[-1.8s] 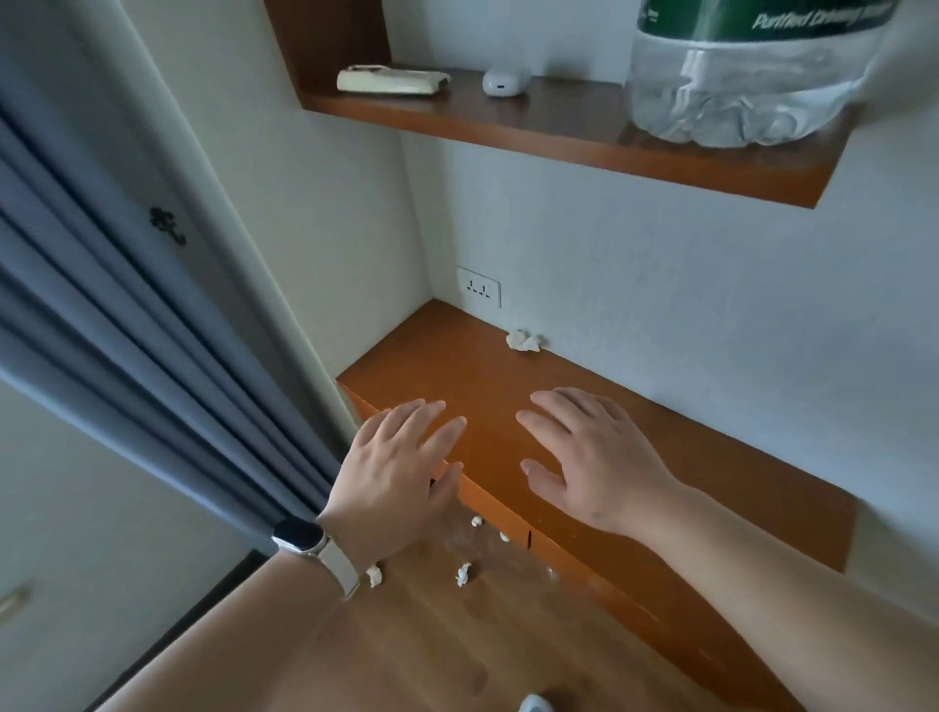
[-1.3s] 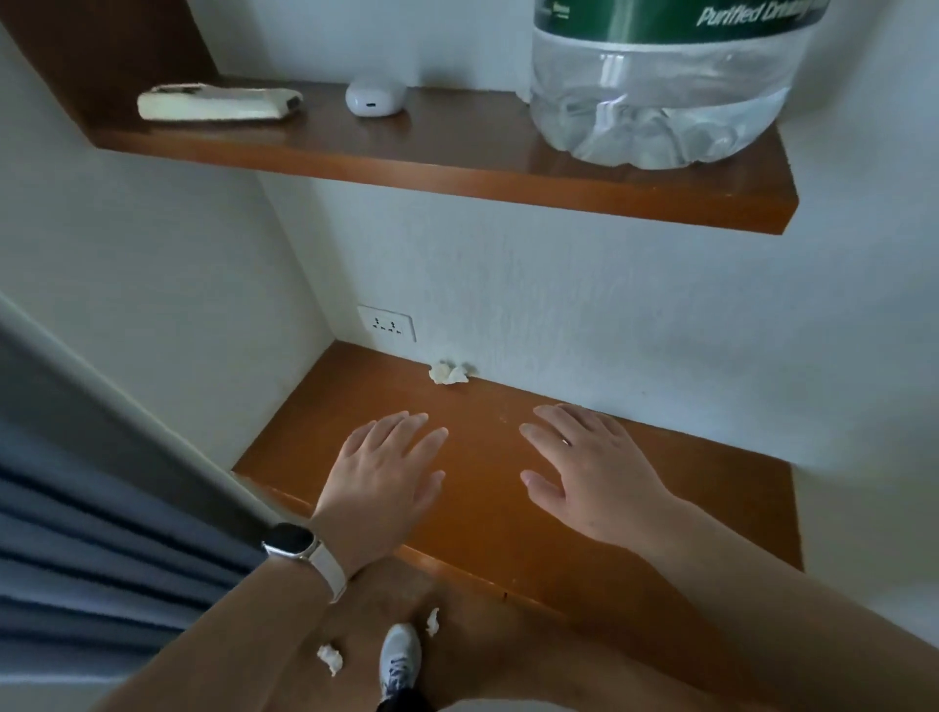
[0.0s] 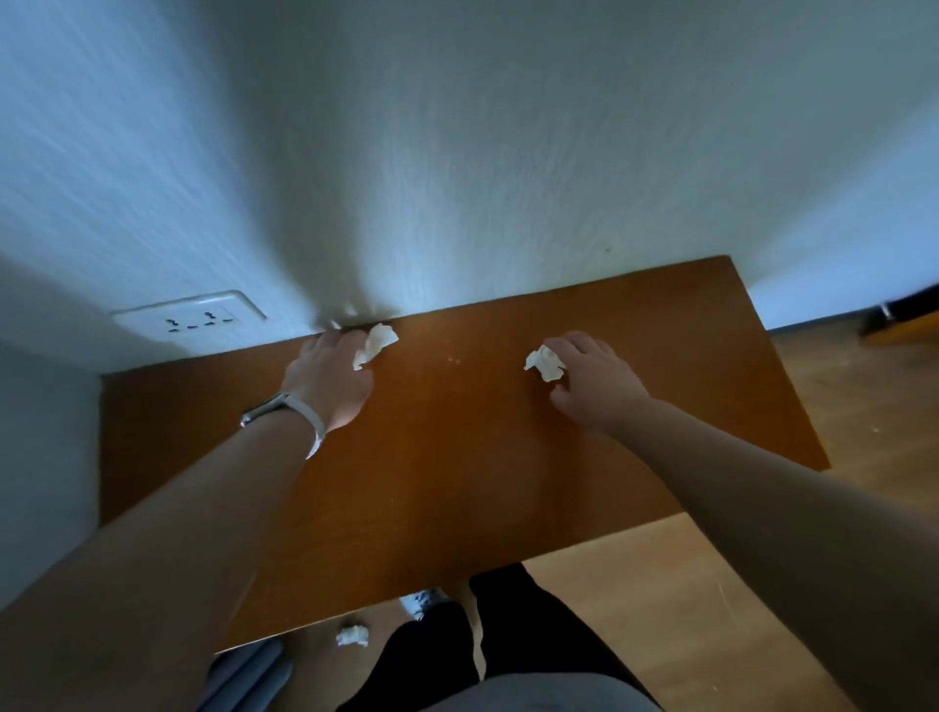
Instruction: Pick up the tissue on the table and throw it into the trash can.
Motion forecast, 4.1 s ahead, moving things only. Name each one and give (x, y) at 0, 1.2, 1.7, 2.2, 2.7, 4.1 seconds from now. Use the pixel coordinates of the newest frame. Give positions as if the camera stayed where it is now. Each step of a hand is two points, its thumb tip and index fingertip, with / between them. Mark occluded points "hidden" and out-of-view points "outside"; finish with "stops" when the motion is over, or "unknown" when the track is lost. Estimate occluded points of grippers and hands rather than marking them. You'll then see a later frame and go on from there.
crumpled white tissue: (376, 345) (450, 434) (714, 487) outside outside outside
crumpled white tissue: (546, 361) (620, 460) outside outside outside outside
left hand: (365, 368)/(364, 337) (448, 448)/(437, 419) (701, 510)/(703, 480) outside outside outside
right hand: (558, 387)/(547, 340) (619, 467)/(623, 434) (872, 571)/(922, 559) outside outside outside

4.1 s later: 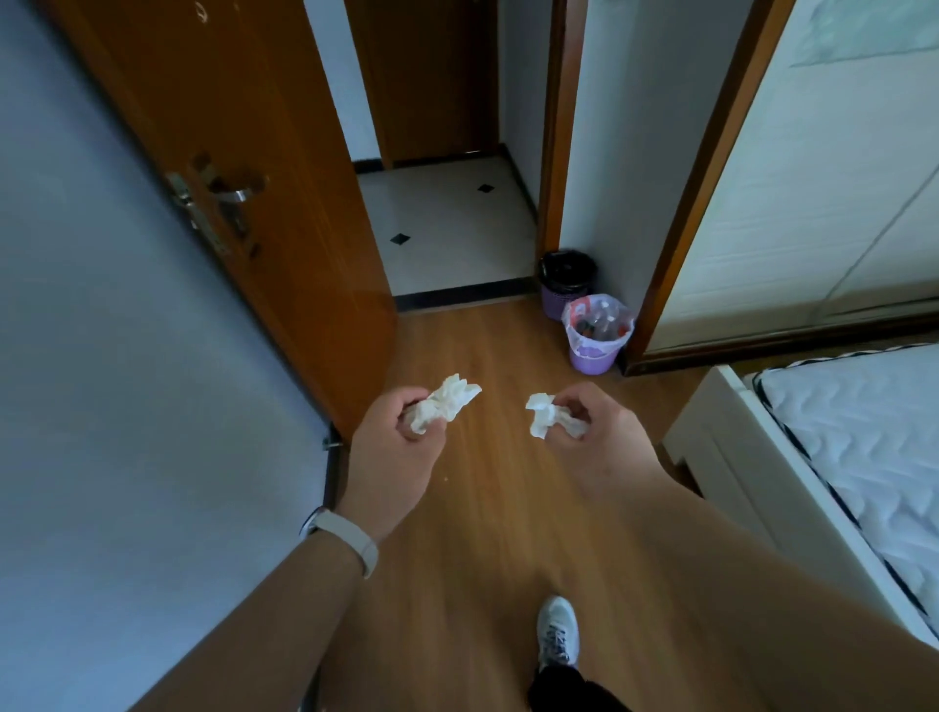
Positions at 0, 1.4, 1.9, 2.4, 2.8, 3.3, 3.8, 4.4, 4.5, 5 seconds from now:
crumpled white tissue: (443, 402) (415, 161) (422, 150) (472, 109) (504, 96) (542, 92) (560, 111) (568, 212) (570, 227) (571, 266)
crumpled white tissue: (553, 415) (480, 160) (474, 150) (518, 111) (549, 108) (569, 104) (576, 125) (587, 227) (585, 241) (578, 272)
left hand: (446, 414)/(432, 391) (415, 168)/(411, 154) (420, 156)/(418, 143) (470, 112)/(469, 102) (500, 99)/(501, 92) (538, 94)/(540, 88) (556, 112)/(560, 107) (566, 212)/(569, 210) (566, 227)/(570, 224) (569, 264)/(571, 263)
right hand: (544, 426)/(554, 410) (479, 163)/(480, 154) (472, 151)/(473, 142) (516, 113)/(517, 104) (547, 110)/(550, 105) (567, 107)/(573, 104) (574, 126)/(578, 122) (585, 223)/(590, 223) (584, 238)/(588, 238) (581, 270)/(587, 271)

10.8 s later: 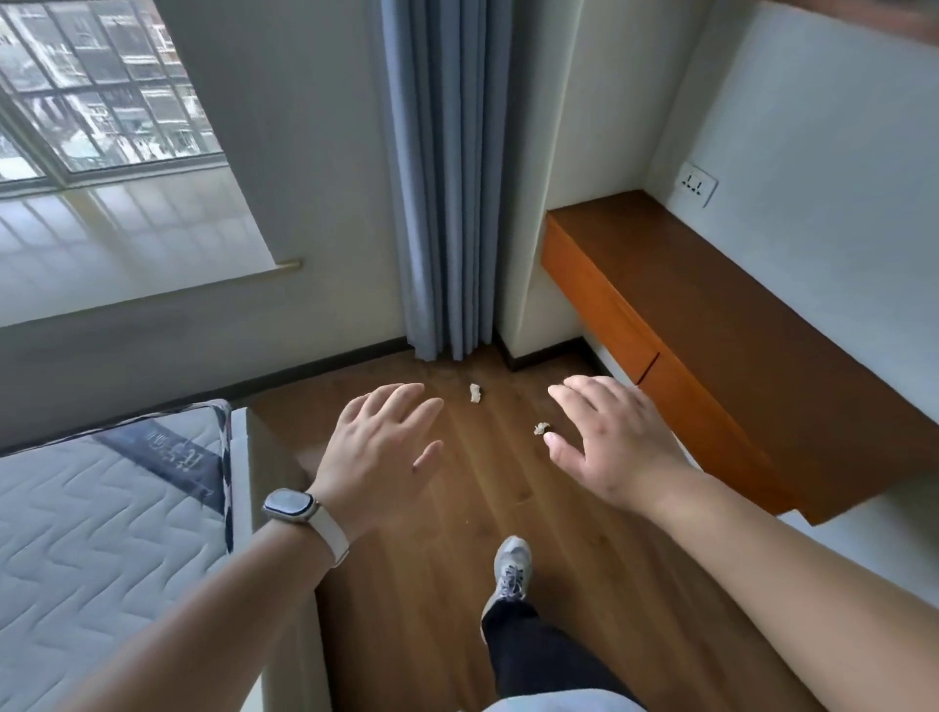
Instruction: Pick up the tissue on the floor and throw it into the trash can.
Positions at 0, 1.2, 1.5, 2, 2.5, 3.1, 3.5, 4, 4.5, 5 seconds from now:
small white tissue wad: (475, 392) (475, 392) (475, 392) (475, 392) (479, 396) (480, 389) (496, 351) (506, 265) (563, 209) (636, 216)
small white tissue wad: (541, 429) (541, 429) (541, 429) (541, 429) (539, 429) (528, 407) (528, 366) (547, 286) (594, 236) (671, 268)
left hand: (436, 447)/(431, 411) (506, 302)/(511, 286) (499, 336)/(504, 321) (489, 386)/(490, 378) (481, 398)/(484, 386) (481, 388)/(482, 386) (498, 350)/(501, 346) (509, 262)/(511, 257) (567, 207)/(570, 204) (635, 221)/(647, 213)
right hand: (553, 436)/(561, 398) (556, 298)/(562, 295) (534, 330)/(541, 332) (527, 393)/(534, 389) (533, 428)/(539, 421) (525, 404)/(527, 402) (525, 361)/(527, 359) (542, 281)/(545, 277) (588, 224)/(593, 222) (661, 252)/(670, 250)

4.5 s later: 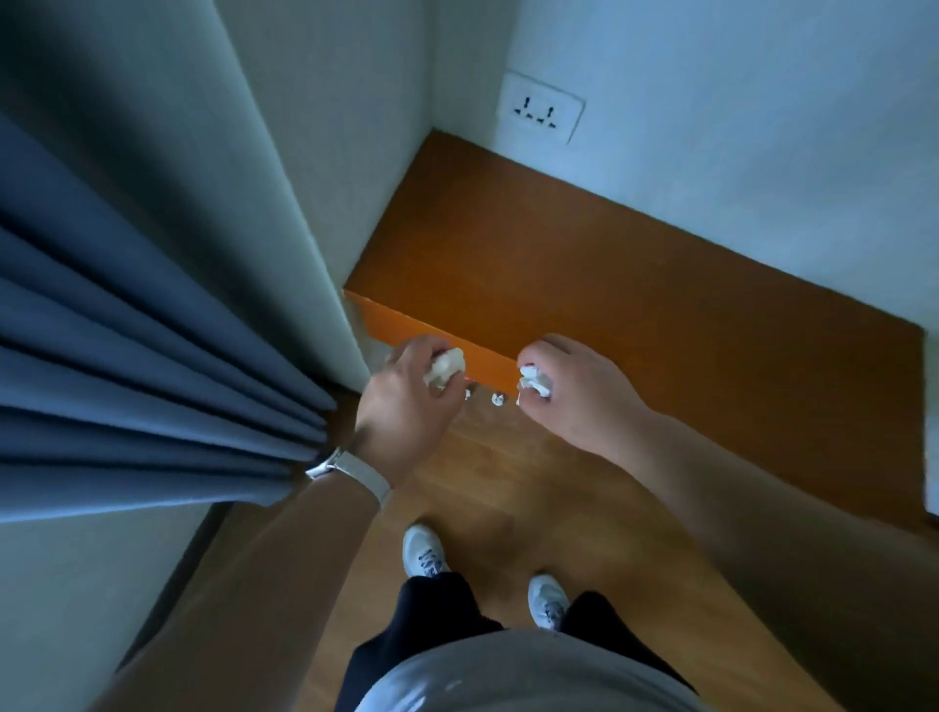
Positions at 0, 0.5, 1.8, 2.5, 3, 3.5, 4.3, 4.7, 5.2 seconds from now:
small white tissue wad: (445, 367) (720, 440) outside outside outside outside outside outside outside
small white tissue wad: (534, 382) (840, 513) outside outside outside outside outside outside outside
left hand: (459, 370)/(452, 352) (722, 452)/(735, 424) outside outside outside outside outside outside outside
right hand: (522, 383)/(521, 367) (828, 515)/(835, 496) outside outside outside outside outside outside outside

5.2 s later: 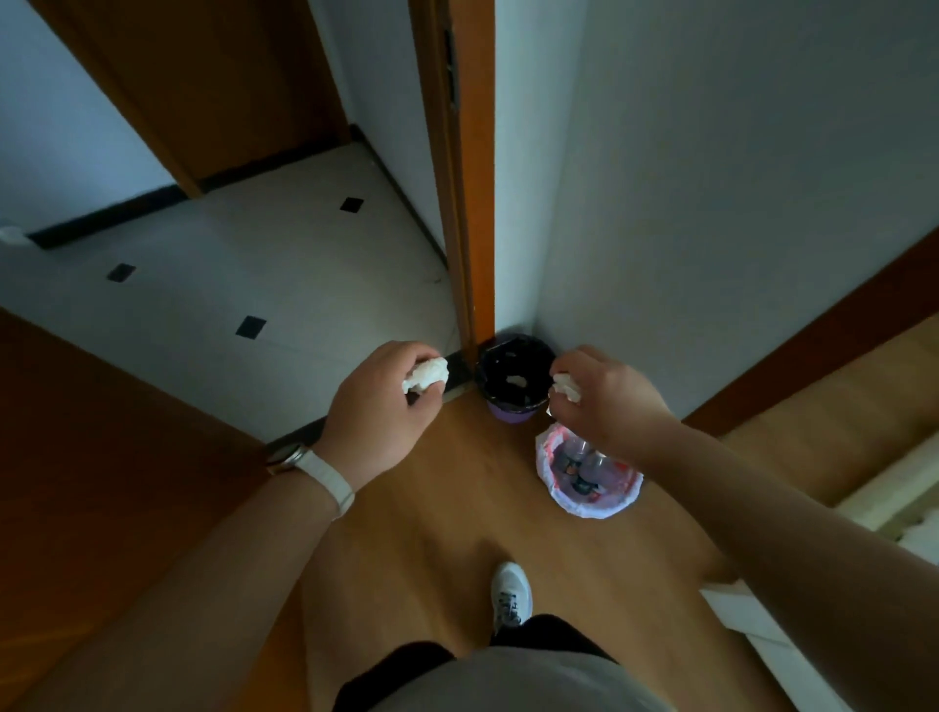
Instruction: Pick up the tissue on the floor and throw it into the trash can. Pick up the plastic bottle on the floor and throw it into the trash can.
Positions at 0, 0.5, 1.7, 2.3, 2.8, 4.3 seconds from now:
small white tissue wad: (425, 376) (470, 287) (500, 374) (503, 354) (503, 354) hidden
small white tissue wad: (565, 388) (565, 330) (526, 383) (508, 363) (508, 363) hidden
left hand: (439, 386)/(436, 362) (475, 305)/(478, 290) (502, 381)/(502, 378) (500, 361)/(504, 352) (498, 302)/(506, 290) (736, 449)/(795, 430)
right hand: (554, 400)/(557, 383) (559, 341)/(558, 331) (524, 389)/(526, 384) (528, 374)/(535, 368) (533, 313)/(544, 308) (807, 586)/(913, 587)

